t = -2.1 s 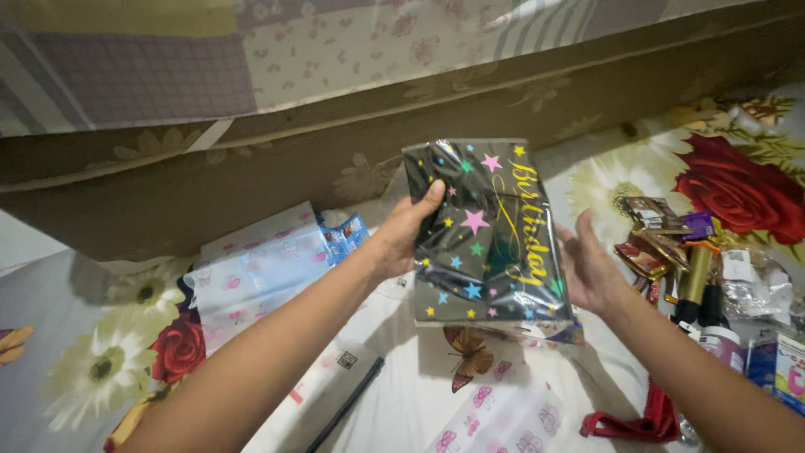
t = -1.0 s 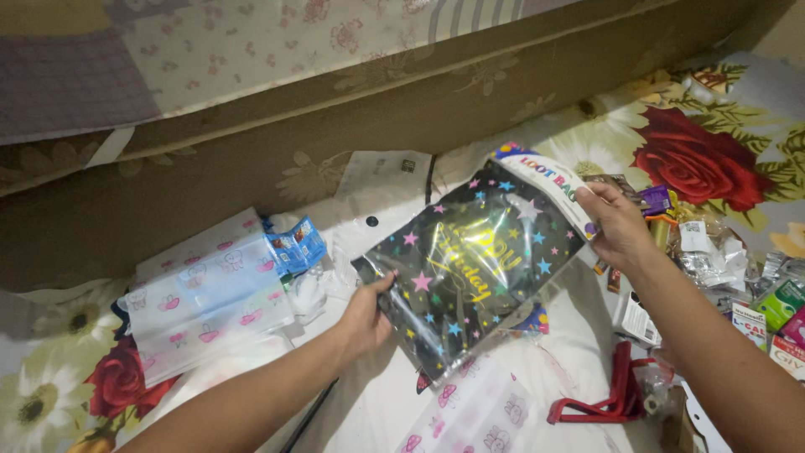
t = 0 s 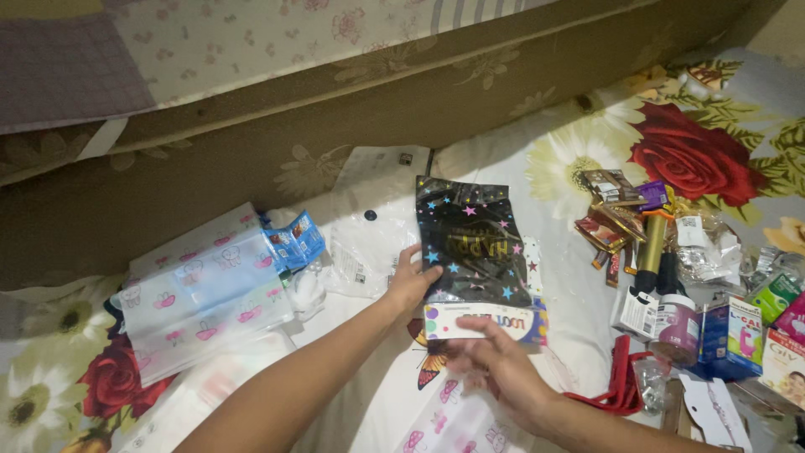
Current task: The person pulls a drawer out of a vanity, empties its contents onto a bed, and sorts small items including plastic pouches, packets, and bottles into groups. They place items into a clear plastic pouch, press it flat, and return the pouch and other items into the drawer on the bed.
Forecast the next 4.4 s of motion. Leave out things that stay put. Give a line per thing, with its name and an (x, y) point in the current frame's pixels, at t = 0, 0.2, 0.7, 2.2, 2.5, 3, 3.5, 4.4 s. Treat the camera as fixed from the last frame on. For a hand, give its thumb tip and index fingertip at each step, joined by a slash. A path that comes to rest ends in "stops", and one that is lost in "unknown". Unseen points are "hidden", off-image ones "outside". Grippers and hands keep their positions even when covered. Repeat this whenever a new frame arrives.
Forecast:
black star-print loot bag pack: (474, 258) (473, 258) (479, 256) (516, 281) (491, 312) (456, 295) (491, 256) (476, 262)
frosted zip pouch with pink prints: (204, 294) (204, 294) (204, 294) (204, 294) (204, 294) (204, 294) (187, 275) (354, 289)
left hand: (442, 265)/(426, 243) (445, 269)/(430, 235) (456, 250)/(429, 219) (484, 298)/(489, 279) (445, 310)/(449, 293) (283, 325)/(279, 283) (247, 270)/(250, 272) (449, 266)/(447, 253)
right hand: (471, 347)/(463, 331) (479, 312)/(466, 303) (510, 250)/(533, 233) (538, 257)/(529, 231) (506, 263)/(500, 218) (481, 274)/(474, 252) (527, 243)/(527, 236) (500, 293)/(485, 293)

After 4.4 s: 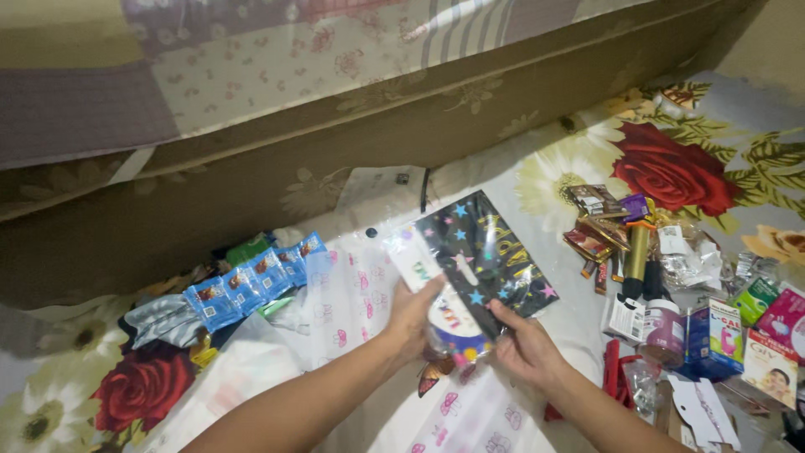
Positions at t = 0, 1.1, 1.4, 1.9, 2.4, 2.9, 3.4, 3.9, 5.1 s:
black star-print loot bag pack: (472, 274) (467, 295) (461, 291) (443, 252) (461, 246) (491, 261) (490, 284) (472, 312) (474, 329)
frosted zip pouch with pink prints: (355, 299) (355, 299) (355, 299) (355, 299) (355, 299) (371, 300) (369, 304) (367, 298) (356, 309)
left hand: (445, 278)/(443, 266) (426, 280)/(437, 278) (436, 284)/(432, 271) (448, 259)/(426, 264) (479, 264)/(463, 248) (460, 310)/(433, 296) (442, 314)/(428, 303) (427, 322)/(422, 319) (413, 321)/(410, 318)
right hand: (496, 303)/(481, 304) (495, 286)/(487, 280) (470, 281)/(506, 251) (453, 298)/(468, 240) (468, 281)/(484, 228) (507, 292)/(508, 244) (510, 311)/(500, 268) (502, 330)/(470, 293) (488, 344)/(467, 308)

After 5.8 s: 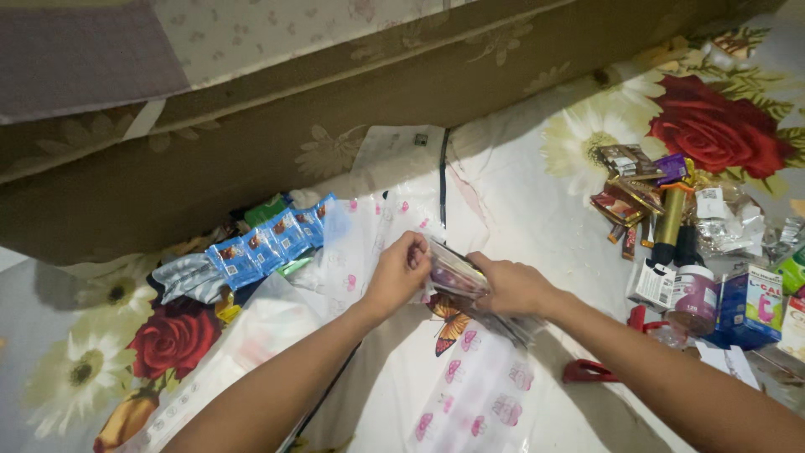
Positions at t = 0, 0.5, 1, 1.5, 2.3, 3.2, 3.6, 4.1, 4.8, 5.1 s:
black star-print loot bag pack: (468, 282) (464, 261) (474, 280) (468, 284) (467, 277) (472, 282) (470, 281) (471, 264) (452, 221) (460, 236)
frosted zip pouch with pink prints: (372, 245) (380, 217) (429, 196) (433, 192) (449, 199) (433, 225) (440, 218) (441, 216) (434, 211) (441, 224)
left hand: (428, 256)/(424, 253) (434, 246)/(434, 238) (429, 240)/(435, 222) (404, 206)/(444, 210) (423, 234)/(409, 204) (439, 246)/(458, 259) (432, 202)/(457, 212) (458, 242)/(464, 245) (452, 234)/(461, 232) (450, 246)/(463, 254)
right hand: (479, 308)/(472, 261) (464, 278)/(463, 230) (461, 269)/(474, 199) (465, 274)/(465, 229) (463, 268)/(452, 261) (471, 263)/(456, 273) (470, 270)/(457, 261) (478, 261)/(481, 250) (516, 236)/(492, 238) (509, 251)/(493, 250)

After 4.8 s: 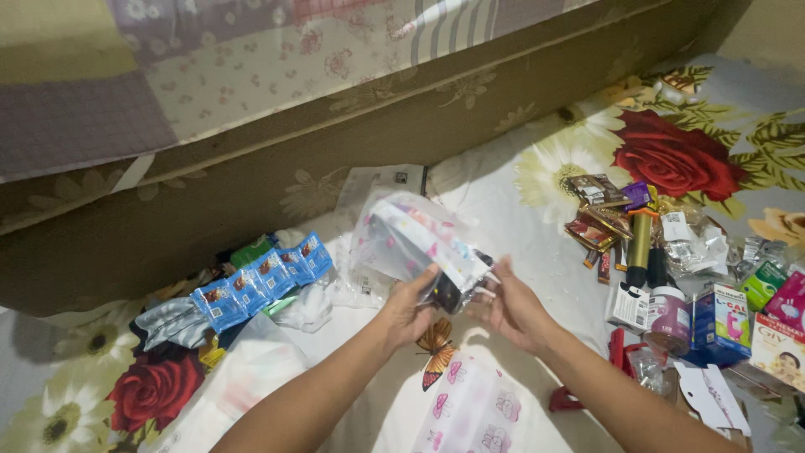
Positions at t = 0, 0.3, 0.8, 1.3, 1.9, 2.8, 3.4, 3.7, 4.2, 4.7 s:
black star-print loot bag pack: (434, 254) (443, 268) (446, 290) (410, 248) (456, 241) (453, 276) stops
frosted zip pouch with pink prints: (415, 245) (423, 258) (414, 259) (405, 242) (454, 241) (449, 283) stops
left hand: (434, 266)/(443, 264) (433, 278)/(447, 285) (449, 286)/(440, 257) (470, 259)/(464, 258) (428, 294)/(423, 265) (420, 351)/(426, 334) (410, 345)/(415, 312) (412, 345)/(399, 325) (409, 326)/(397, 310) (451, 273)/(448, 242)
right hand: (495, 266)/(474, 268) (491, 280)/(476, 280) (485, 285)/(474, 289) (461, 271)/(448, 276) (495, 271)/(489, 261) (426, 299)/(423, 265) (477, 254)/(467, 249) (510, 309)/(506, 319) (508, 347)/(511, 348) (463, 266)/(476, 230)

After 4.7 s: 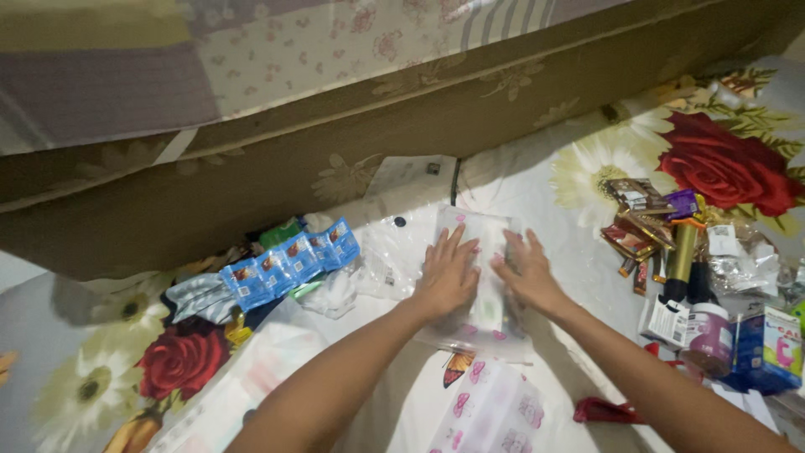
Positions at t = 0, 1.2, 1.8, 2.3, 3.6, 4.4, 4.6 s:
frosted zip pouch with pink prints: (478, 282) (478, 282) (475, 278) (464, 273) (459, 279) (453, 282) (452, 283)
left hand: (478, 269)/(478, 238) (471, 296)/(467, 254) (457, 363)/(481, 328) (451, 352)/(466, 317) (469, 361)/(470, 347) (464, 366)/(466, 355) (464, 367)/(468, 356)
right hand: (490, 263)/(505, 228) (466, 287)/(483, 251) (502, 331)/(501, 333) (477, 313)/(468, 316) (487, 351)/(482, 346) (481, 351)/(468, 371) (484, 354)/(478, 363)

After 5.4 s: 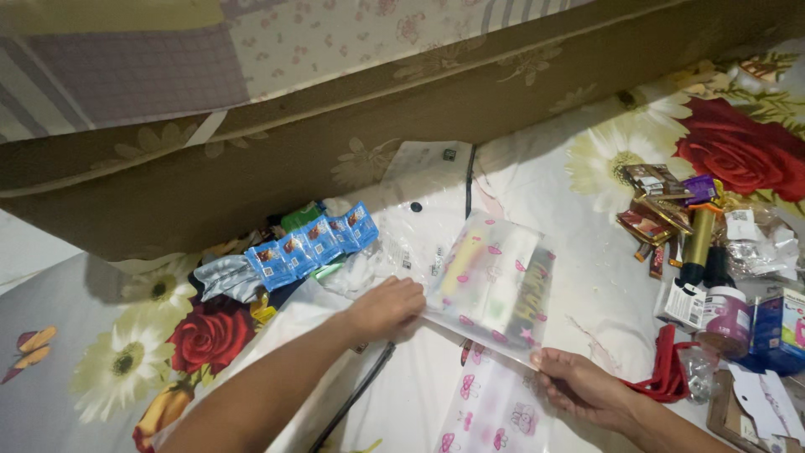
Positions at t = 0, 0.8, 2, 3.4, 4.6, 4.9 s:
black star-print loot bag pack: (496, 279) (454, 264) (355, 342) (399, 323) stops
frosted zip pouch with pink prints: (491, 287) (447, 276) (351, 345) (394, 323) stops
filled white pouch with black zipper: (283, 365) (283, 365) (378, 360) (425, 348) stops
left hand: (416, 322)/(418, 315) (385, 291)/(394, 265) (342, 301)/(332, 275) (411, 351)/(399, 291) (373, 342)/(355, 296) (341, 350)/(326, 351)
right hand: (532, 358)/(535, 368) (482, 290)/(482, 278) (408, 333)/(416, 329) (411, 313)/(406, 277) (440, 284)/(455, 247) (447, 280)/(472, 261)

